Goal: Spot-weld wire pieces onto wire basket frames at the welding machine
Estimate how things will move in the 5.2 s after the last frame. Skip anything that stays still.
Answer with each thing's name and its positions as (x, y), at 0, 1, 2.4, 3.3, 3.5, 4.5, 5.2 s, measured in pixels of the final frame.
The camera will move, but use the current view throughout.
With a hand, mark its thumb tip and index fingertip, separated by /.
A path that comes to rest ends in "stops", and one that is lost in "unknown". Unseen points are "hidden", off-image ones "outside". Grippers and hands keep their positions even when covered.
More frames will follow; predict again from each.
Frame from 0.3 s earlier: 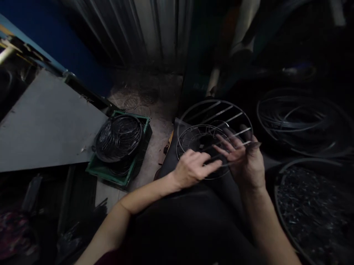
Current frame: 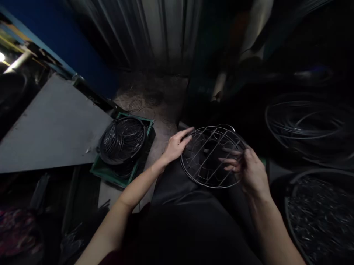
round wire basket frame: (209, 157) (211, 155) (211, 155) (214, 152) (223, 139) (222, 141) (234, 146)
round wire grate with crossbars: (212, 156) (211, 154) (211, 154) (213, 156) (219, 147) (216, 145) (229, 152)
left hand: (192, 137)/(195, 128) (195, 136)/(198, 132) (193, 138)/(196, 133) (192, 141)/(196, 134) (193, 141)/(197, 128) (211, 148)/(212, 124) (222, 150)/(229, 127)
right hand: (247, 148)/(238, 142) (242, 159)/(241, 152) (235, 166)/(239, 153) (237, 169)/(238, 161) (241, 164)/(242, 158) (232, 146)/(228, 147) (323, 175)/(318, 185)

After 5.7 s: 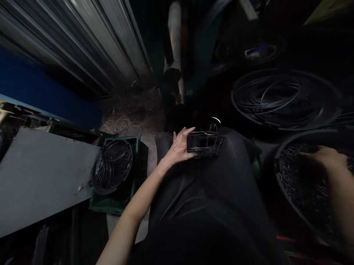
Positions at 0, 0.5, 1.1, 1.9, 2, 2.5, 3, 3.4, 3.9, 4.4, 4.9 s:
round wire basket frame: (200, 144) (201, 143) (198, 142) (195, 144) (195, 144) (190, 135) (183, 120) (182, 115) (182, 112) (181, 109) (179, 108)
round wire grate with crossbars: (200, 150) (200, 150) (198, 149) (195, 149) (195, 149) (189, 141) (182, 124) (181, 119) (181, 116) (180, 114) (179, 113)
short bent wire piece: hidden (288, 155) (211, 145) (200, 138) (199, 139) (192, 132) (183, 120) (181, 115) (181, 112) (179, 109) (178, 109)
left hand: (195, 153)/(195, 128) (186, 147)/(193, 130) (188, 148)/(190, 127) (187, 148)/(192, 132) (186, 148)/(192, 133) (179, 142)/(186, 127) (172, 131)/(178, 116) (170, 128)/(176, 113) (172, 124)/(176, 111) (171, 121)/(173, 107) (171, 120)/(174, 107)

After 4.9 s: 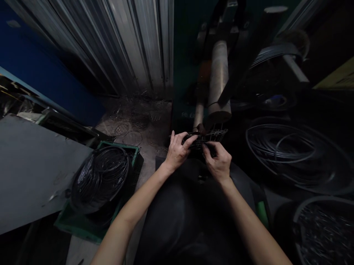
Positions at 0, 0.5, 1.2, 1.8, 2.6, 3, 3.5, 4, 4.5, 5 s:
round wire basket frame: (201, 140) (201, 141) (220, 184) (209, 184) (210, 173) (205, 159) (201, 147) (201, 142) stops
round wire grate with crossbars: (200, 145) (200, 146) (219, 191) (208, 192) (209, 178) (204, 164) (200, 152) (199, 147) stops
short bent wire piece: hidden hidden hidden (353, 244) (217, 175) (209, 160) (204, 148) (202, 142) stops
left hand: (187, 147)/(195, 136) (188, 145)/(195, 135) (209, 185)/(232, 173) (192, 184)/(197, 162) (194, 177)/(208, 165) (188, 165)/(203, 153) (186, 156)/(198, 143) (189, 150)/(196, 138) stops
right hand: (205, 146)/(204, 145) (203, 145)/(202, 144) (326, 225)/(343, 239) (350, 236)/outside (217, 177)/(217, 180) (210, 162)/(211, 163) (204, 150)/(206, 151) (203, 145)/(204, 146) stops

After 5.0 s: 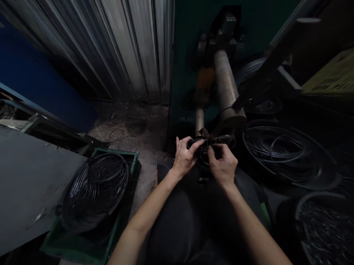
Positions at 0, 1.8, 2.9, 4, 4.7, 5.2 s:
round wire basket frame: (208, 144) (212, 178) (218, 192) (215, 169) (211, 159) (211, 152)
round wire grate with crossbars: (206, 150) (211, 189) (218, 203) (215, 175) (209, 164) (209, 156)
short bent wire piece: hidden hidden hidden (222, 170) (212, 160) (211, 152)
left hand: (196, 152)/(202, 140) (193, 180)/(189, 160) (198, 198)/(191, 163) (198, 175)/(211, 161) (194, 166)/(205, 154) (193, 159)/(203, 147)
right hand: (209, 146)/(211, 148) (300, 221)/(320, 243) unknown

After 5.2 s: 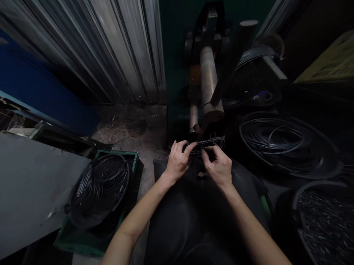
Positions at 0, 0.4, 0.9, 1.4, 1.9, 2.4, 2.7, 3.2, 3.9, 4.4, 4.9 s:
round wire basket frame: (202, 146) (201, 143) (202, 139) (200, 139) (206, 162) (211, 178) (200, 175) (206, 174) (205, 169) (210, 165) (210, 157)
round wire grate with crossbars: (201, 151) (201, 147) (201, 144) (199, 144) (206, 168) (211, 184) (201, 182) (207, 181) (205, 176) (209, 172) (210, 163)
left hand: (187, 155)/(194, 143) (187, 152)/(194, 140) (188, 148)/(193, 136) (187, 146)/(193, 136) (194, 168)/(205, 152) (206, 178)/(217, 153) (195, 186)/(185, 152) (189, 179)/(185, 155) (190, 171)/(194, 154) (192, 169)/(199, 152) (192, 164)/(202, 148)
right hand: (203, 150)/(203, 152) (203, 147)/(202, 149) (202, 144)/(202, 145) (201, 143)/(201, 145) (255, 204)/(255, 196) (221, 178)/(211, 160) (215, 177)/(207, 157) (269, 197)/(282, 170) (314, 234)/(325, 245) (324, 226)/(333, 240) unknown

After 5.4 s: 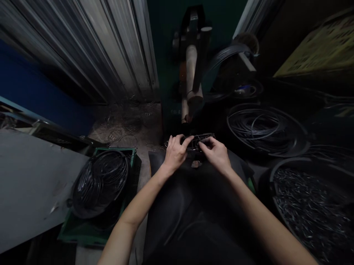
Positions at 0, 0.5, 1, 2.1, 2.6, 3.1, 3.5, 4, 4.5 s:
round wire basket frame: (192, 144) (190, 135) (191, 131) (190, 128) (197, 153) (197, 160) (200, 160) (197, 155) (198, 155)
round wire grate with crossbars: (192, 148) (190, 140) (190, 135) (189, 132) (197, 158) (197, 165) (200, 166) (198, 160) (198, 160)
short bent wire piece: (199, 141) (193, 136) (192, 131) (190, 129) hidden hidden hidden hidden hidden
short bent wire piece: hidden hidden hidden hidden hidden hidden (224, 164) (222, 172) (205, 153)
left hand: (182, 150)/(192, 137) (179, 144)/(186, 131) (179, 138)/(185, 127) (179, 134)/(181, 123) (190, 156)/(199, 141) (184, 170)/(178, 146) (185, 165)/(187, 147) (184, 160)/(194, 144) (186, 157)/(195, 145)
right hand: (199, 142)/(200, 144) (193, 138)/(194, 138) (192, 133)/(193, 134) (190, 130)/(189, 131) (280, 181)/(287, 191) (281, 201)/(292, 208) (227, 166)/(228, 165) (223, 174)/(223, 175) (205, 154)/(207, 158)

